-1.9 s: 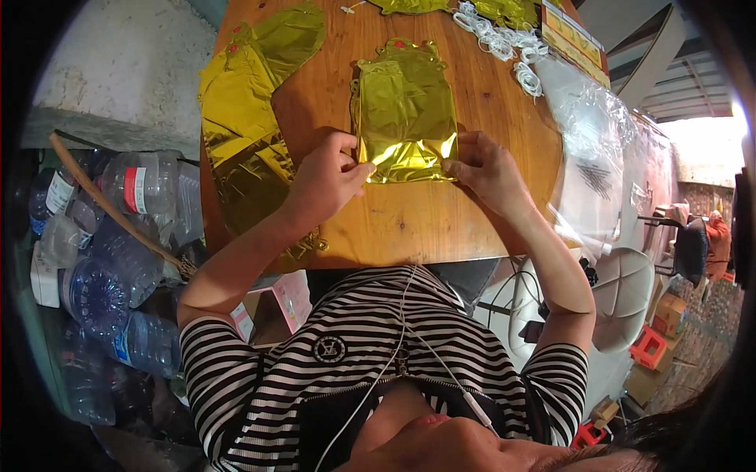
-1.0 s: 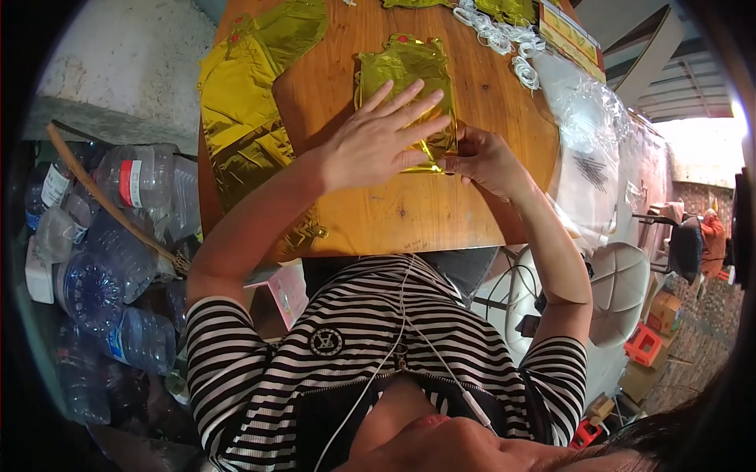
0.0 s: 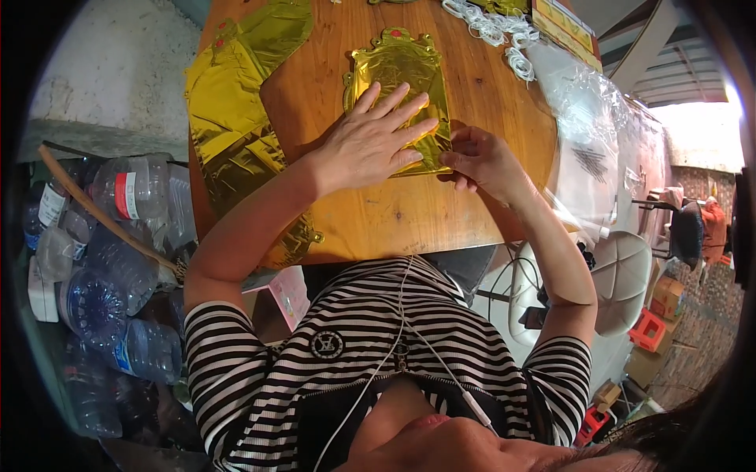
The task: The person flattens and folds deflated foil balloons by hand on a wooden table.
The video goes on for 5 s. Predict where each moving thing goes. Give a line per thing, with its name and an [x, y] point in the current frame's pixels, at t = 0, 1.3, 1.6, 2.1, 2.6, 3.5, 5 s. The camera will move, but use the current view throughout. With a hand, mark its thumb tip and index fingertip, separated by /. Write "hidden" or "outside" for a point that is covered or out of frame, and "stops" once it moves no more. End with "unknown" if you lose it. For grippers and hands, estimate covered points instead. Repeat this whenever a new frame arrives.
left hand: [415, 155]/[433, 119] [415, 158]/[426, 117] [408, 140]/[418, 103] [389, 182]/[395, 133] [390, 115]/[399, 85] [416, 124]/[429, 92] [339, 37]/[338, 28]
right hand: [439, 157]/[443, 150] [440, 167]/[444, 121] [427, 191]/[420, 143] unknown

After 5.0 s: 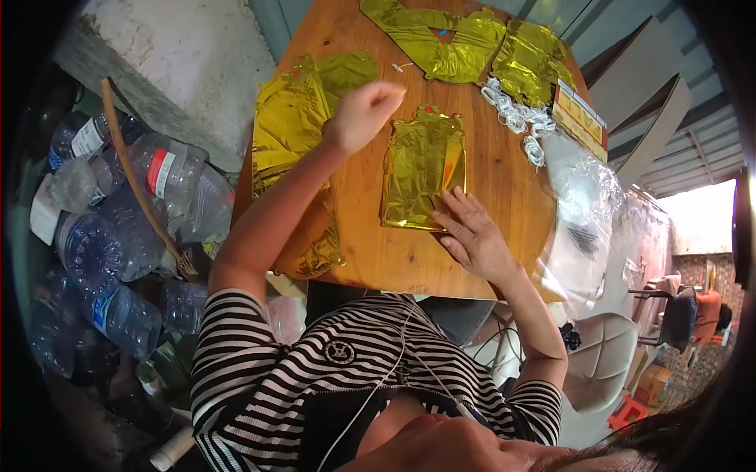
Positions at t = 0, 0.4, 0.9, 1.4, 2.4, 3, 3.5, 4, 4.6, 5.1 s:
folded gold foil balloon bundle: [424, 169] [424, 169] [424, 169] [425, 168] [423, 168] [420, 168] [421, 169] [422, 167] [430, 160] [457, 151]
left hand: [400, 101]/[400, 93] [376, 192]/[378, 175] [399, 236]/[417, 201] [399, 234]/[414, 198] [406, 238]/[413, 200] [406, 238]/[413, 199] [407, 238]/[414, 199] [411, 238]/[416, 198] [400, 193]/[386, 137] [430, 147]/[419, 151]
right hand: [444, 240]/[438, 213] [449, 212]/[458, 175] [474, 197]/[475, 177] [460, 164]/[461, 159] [453, 152]/[456, 146] [445, 203]/[442, 169] [451, 165]/[458, 158] [443, 156]/[448, 158] [457, 156]/[465, 156] [498, 157]/[498, 153]

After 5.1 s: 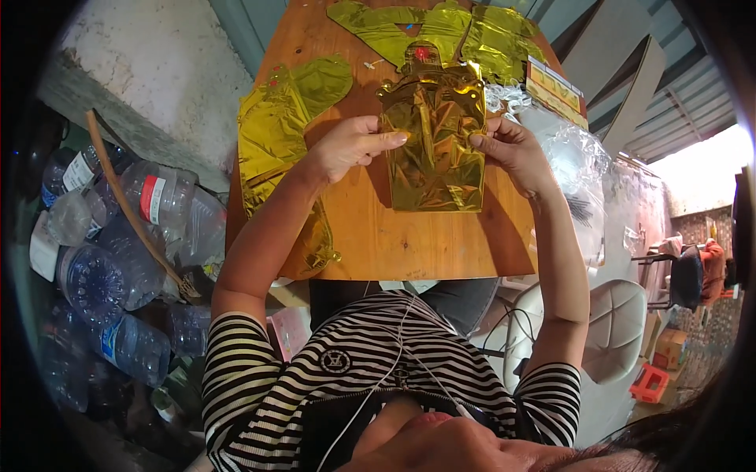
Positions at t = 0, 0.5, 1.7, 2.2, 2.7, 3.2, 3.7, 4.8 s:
folded gold foil balloon bundle: [433, 136] [445, 167] [419, 252] [418, 253] [421, 253] [420, 228] [418, 205] [425, 208]
left hand: [406, 135]/[397, 142] [401, 177]/[401, 167] [421, 257]/[453, 232] [422, 258]/[452, 232] unknown
right hand: [475, 136]/[475, 132] [486, 185]/[492, 179] [463, 287]/[453, 275] [466, 290]/[453, 279] [461, 290]/[453, 283] [461, 263]/[449, 247] [471, 233]/[459, 216] [467, 240]/[458, 222]

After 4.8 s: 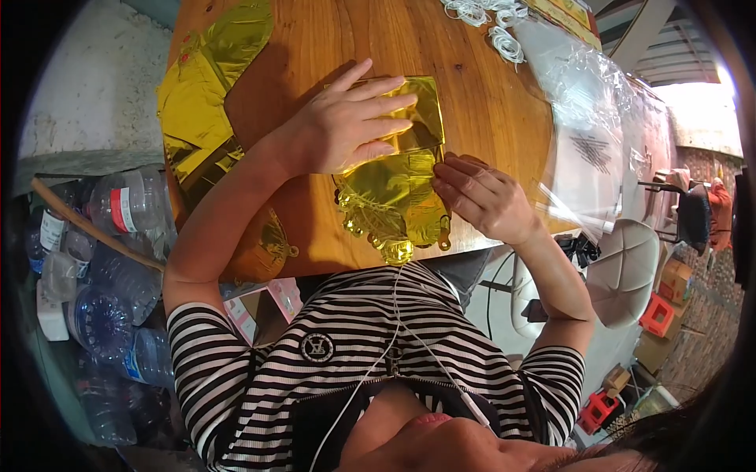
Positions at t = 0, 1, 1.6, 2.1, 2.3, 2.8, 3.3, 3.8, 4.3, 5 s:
left hand: [382, 146]/[407, 122] [341, 116]/[332, 127] [342, 125]/[328, 106] [362, 129]/[369, 83] [377, 149]/[408, 110] [343, 214]/[363, 136] [361, 161]/[374, 146] [344, 126]/[346, 97] [362, 147]/[367, 120] [385, 122]/[400, 85]
right hand: [453, 199]/[439, 180] [457, 197]/[442, 179] [457, 198]/[441, 178] [455, 198]/[441, 179] [454, 197]/[441, 178] [460, 189]/[449, 171] [460, 171]/[455, 133] [435, 107]/[428, 91] [436, 107]/[434, 98] [435, 136]/[428, 123]

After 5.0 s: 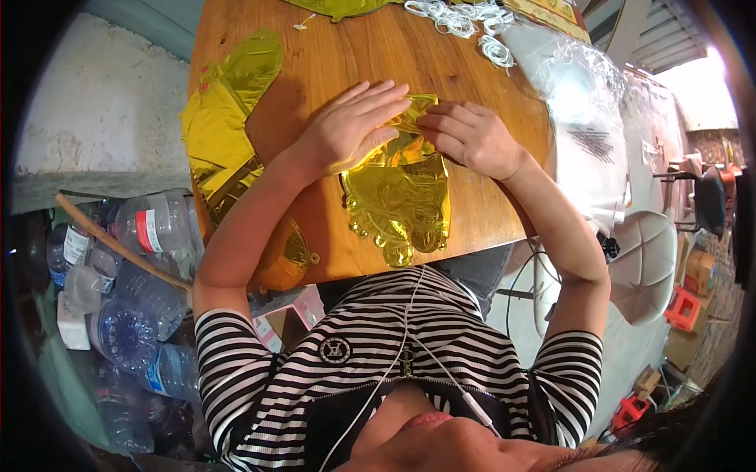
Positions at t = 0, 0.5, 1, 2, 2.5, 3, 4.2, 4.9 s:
left hand: [393, 134]/[403, 100] [392, 139]/[403, 106] [416, 132]/[432, 104] [417, 138]/[439, 111] [420, 143]/[440, 111] unknown
right hand: [441, 145]/[433, 132] [448, 154]/[429, 134] [451, 158]/[430, 138] [454, 164]/[433, 146] [463, 176]/[445, 158] [463, 190]/[443, 172] [466, 186]/[447, 174] [454, 184]/[441, 169]

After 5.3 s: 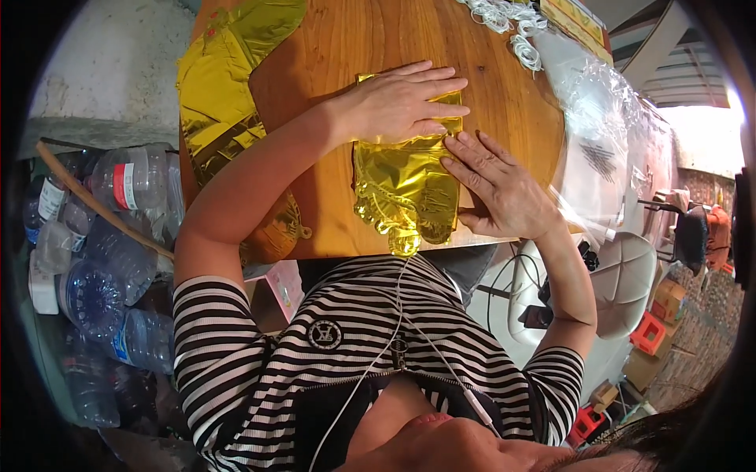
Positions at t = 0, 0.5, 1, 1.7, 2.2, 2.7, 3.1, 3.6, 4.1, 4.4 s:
folded gold foil balloon bundle: [408, 160] [407, 160] [409, 158] [407, 163] [409, 160] [408, 161] [411, 163] [409, 180] [410, 193] [409, 185]
left hand: [439, 129]/[463, 106] [439, 108]/[463, 80] [389, 181]/[422, 141] [389, 183]/[421, 145] [425, 103]/[439, 92] [376, 107]/[388, 95] [411, 129]/[438, 96] [410, 159]/[438, 122] [410, 172]/[439, 135] [410, 169]/[441, 135]
right hand: [461, 216]/[447, 156] [457, 239]/[450, 156] [456, 234]/[452, 156] [438, 256]/[419, 210] [439, 255]/[422, 209] [454, 145]/[451, 115] [457, 146]/[454, 118] [456, 247]/[439, 204] [452, 241]/[424, 223] [449, 217]/[443, 202]

